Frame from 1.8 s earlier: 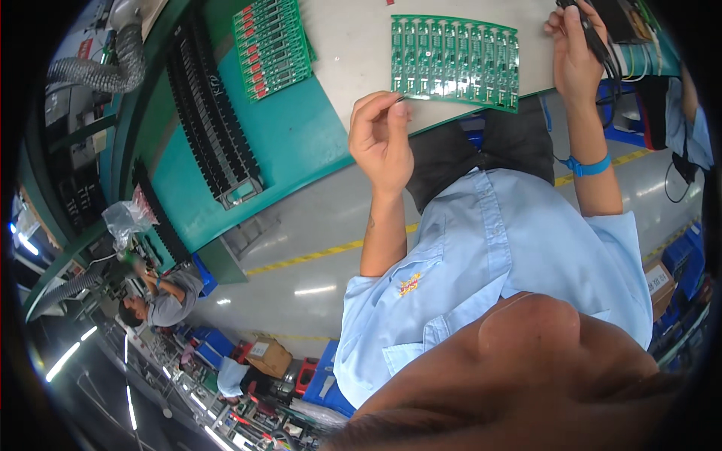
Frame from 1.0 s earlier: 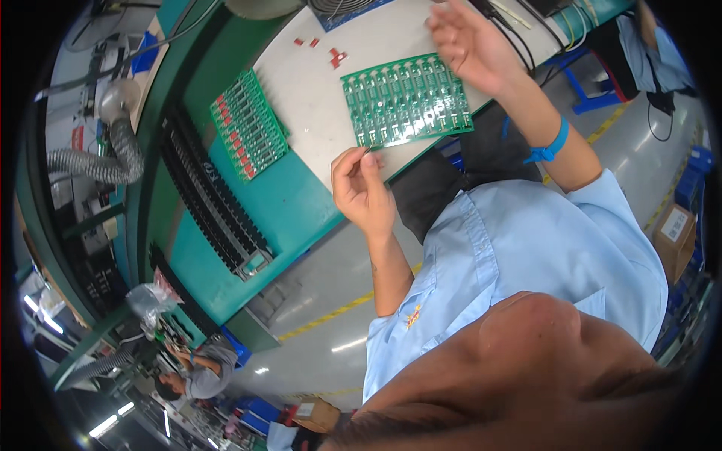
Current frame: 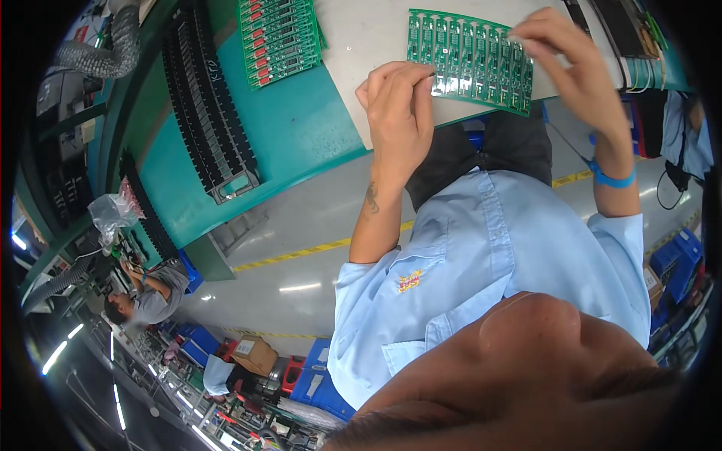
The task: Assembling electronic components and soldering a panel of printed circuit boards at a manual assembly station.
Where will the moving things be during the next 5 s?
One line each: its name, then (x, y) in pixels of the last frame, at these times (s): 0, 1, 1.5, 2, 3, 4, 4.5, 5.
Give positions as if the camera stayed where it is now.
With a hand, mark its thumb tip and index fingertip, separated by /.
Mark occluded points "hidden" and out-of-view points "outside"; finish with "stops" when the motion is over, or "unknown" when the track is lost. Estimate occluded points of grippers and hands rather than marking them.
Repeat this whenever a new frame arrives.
thin white stick tool: (517, 39) (478, 35) (477, 35) (477, 35) (474, 37) (471, 63) stops
left hand: (430, 85)/(435, 76) (445, 85)/(449, 75) (445, 85)/(450, 75) (446, 85)/(449, 75) (445, 84)/(449, 75) (441, 87)/(439, 81) stops
right hand: (529, 38)/(520, 30) (464, 45)/(465, 39) (466, 46)/(468, 39) (463, 43)/(466, 37) (464, 48)/(472, 41) (464, 71)/(463, 64) (458, 77)/(461, 71) (452, 77)/(456, 71)

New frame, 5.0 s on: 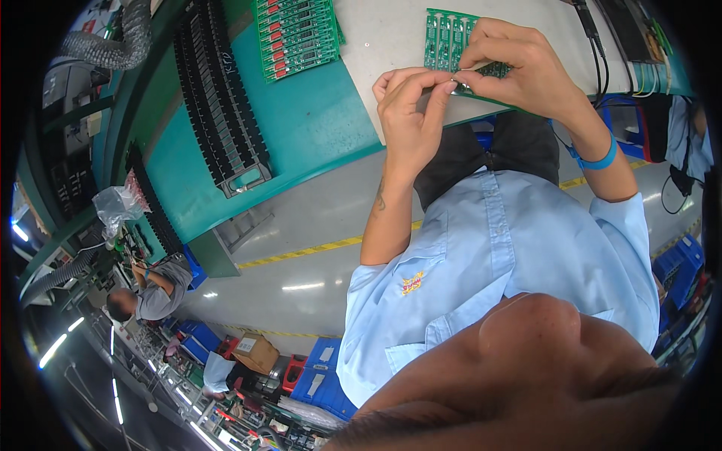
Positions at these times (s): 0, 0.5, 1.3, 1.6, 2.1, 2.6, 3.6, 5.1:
thin white stick tool: (481, 65) (476, 67) (476, 66) (497, 67) (607, 39) (595, 40) stops
left hand: (454, 88)/(450, 82) (454, 89)/(450, 80) (448, 90)/(443, 85) (438, 90)/(433, 86) (428, 87)/(425, 85) (415, 77)/(413, 74) outside unknown
right hand: (464, 78)/(469, 72) (458, 83)/(465, 76) (456, 80)/(467, 71) (485, 78)/(489, 68) (608, 50)/(609, 38) (597, 39)/(600, 32) (599, 44)/(599, 33) (624, 82)/(616, 62)

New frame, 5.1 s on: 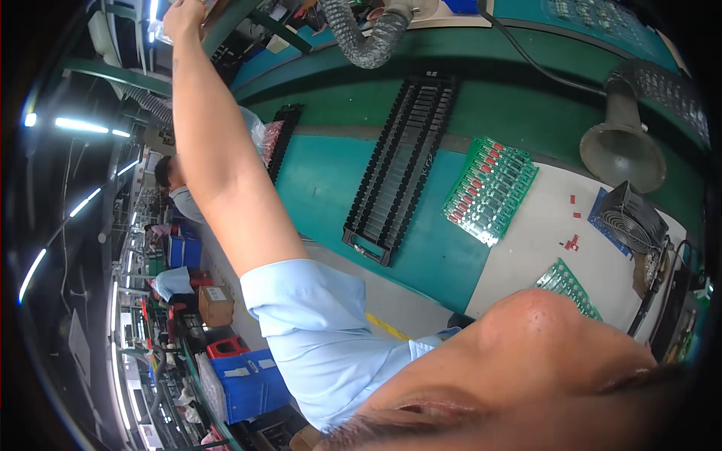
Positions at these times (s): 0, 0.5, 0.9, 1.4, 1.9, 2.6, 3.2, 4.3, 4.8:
blue and yellow desoldering pump: hidden outside (158, 15) (445, 348) (445, 338) (417, 314) (453, 306) (426, 310) (411, 299)
left hand: outside outside (140, 62)/(150, 46) (325, 283)/(338, 281) (392, 303)/(402, 303) (381, 277)/(383, 295) (391, 261)/(388, 268) (416, 292)/(408, 296) (360, 260)/(361, 273)
right hand: (639, 363)/(646, 346) (636, 346)/(645, 333) (641, 341)/(648, 327) (511, 399)/(559, 385) (477, 369)/(475, 366) (417, 329)/(425, 332) (444, 315)/(455, 314) (435, 329)/(448, 326) (430, 322)/(442, 316)

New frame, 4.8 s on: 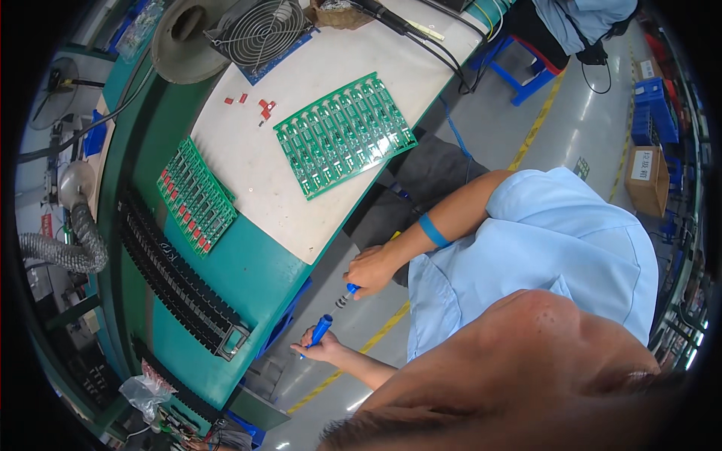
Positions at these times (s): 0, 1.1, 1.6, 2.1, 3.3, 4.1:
blue and yellow desoldering pump: (336, 307) (342, 296) (341, 297) (340, 297) (409, 276) (279, 305)
left hand: (289, 345)/(302, 348) (300, 302)/(310, 311) (300, 304)/(311, 316) (293, 307)/(306, 321) (410, 273)/(401, 273) (300, 314)/(318, 292)
right hand: (358, 295)/(358, 279) (360, 296)/(362, 280) (355, 298)/(364, 283) (355, 296)/(363, 283) (412, 299)/(370, 283) (412, 30)/(382, 28)

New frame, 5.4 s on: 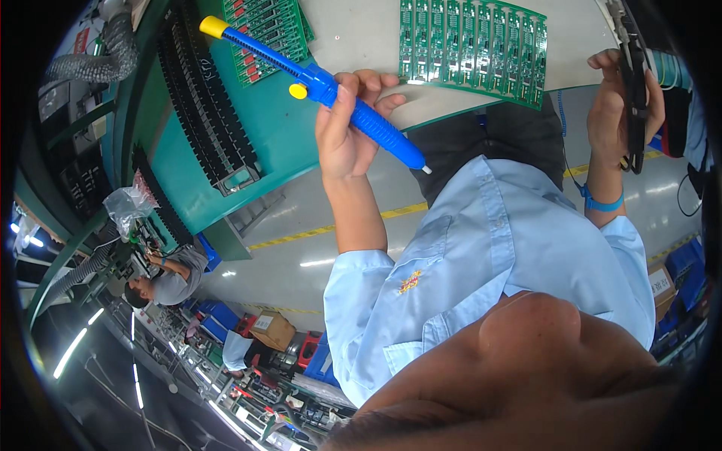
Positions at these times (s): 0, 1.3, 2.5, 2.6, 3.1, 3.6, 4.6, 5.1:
green circuit board panel: (473, 47) (473, 47) (473, 47) (473, 47) (456, 62) (429, 74) (477, 33) (519, 27)
black soldering iron: (632, 73) (557, 80) (574, 77) (567, 74) (555, 60) (540, 82) (626, 48) (642, 24)
blue and yellow desoldering pump: (319, 88) (322, 92) (302, 108) (291, 114) (248, 134) (241, 126) (268, 99) (350, 45)
left hand: (338, 91)/(357, 90) (363, 93)/(367, 92) (265, 136)/(333, 112) (254, 153)/(327, 111) (230, 196)/(269, 101) (235, 209)/(280, 76) (296, 73)/(311, 63) (404, 32)/(401, 29)
right hand: (601, 69)/(612, 39) (537, 107)/(549, 75) (557, 106)/(568, 70) (555, 97)/(563, 65) (541, 92)/(541, 61) (528, 105)/(520, 64) (569, 73)/(628, 55) unknown

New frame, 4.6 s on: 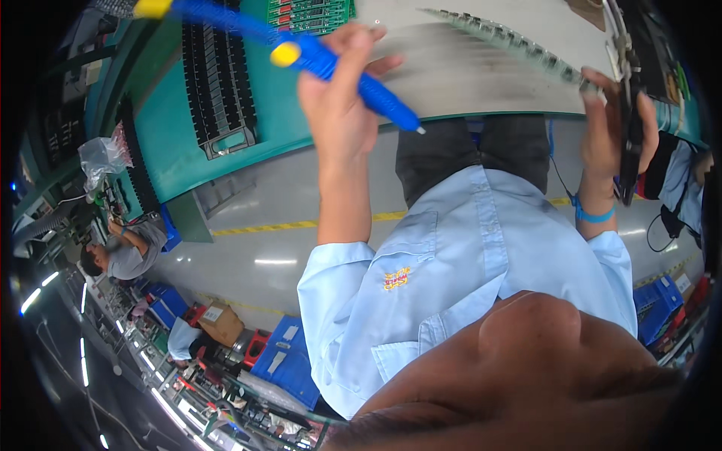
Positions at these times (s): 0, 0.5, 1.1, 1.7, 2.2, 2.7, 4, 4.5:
green circuit board panel: (513, 47) (541, 54) (518, 60) (505, 62) (508, 64) (463, 85) stops
black soldering iron: (627, 90) (648, 79) (635, 88) (622, 88) (613, 100) (535, 117) (527, 104) (530, 104)
blue and yellow desoldering pump: (302, 53) (397, 27) (371, 33) (358, 27) (341, 9) (260, 82) hidden (305, 59)
left hand: (341, 35)/(356, 32) (450, 30)/(446, 27) (421, 30)/(421, 28) (406, 20)/(408, 15) outside (255, 92)/(307, 54) unknown
right hand: (579, 98)/(633, 91) (622, 57)/(654, 60) (600, 50)/(632, 48) (583, 62)/(622, 54) (572, 102)/(613, 107) (523, 137)/(534, 114) (528, 131)/(525, 97) (531, 132)/(530, 98)

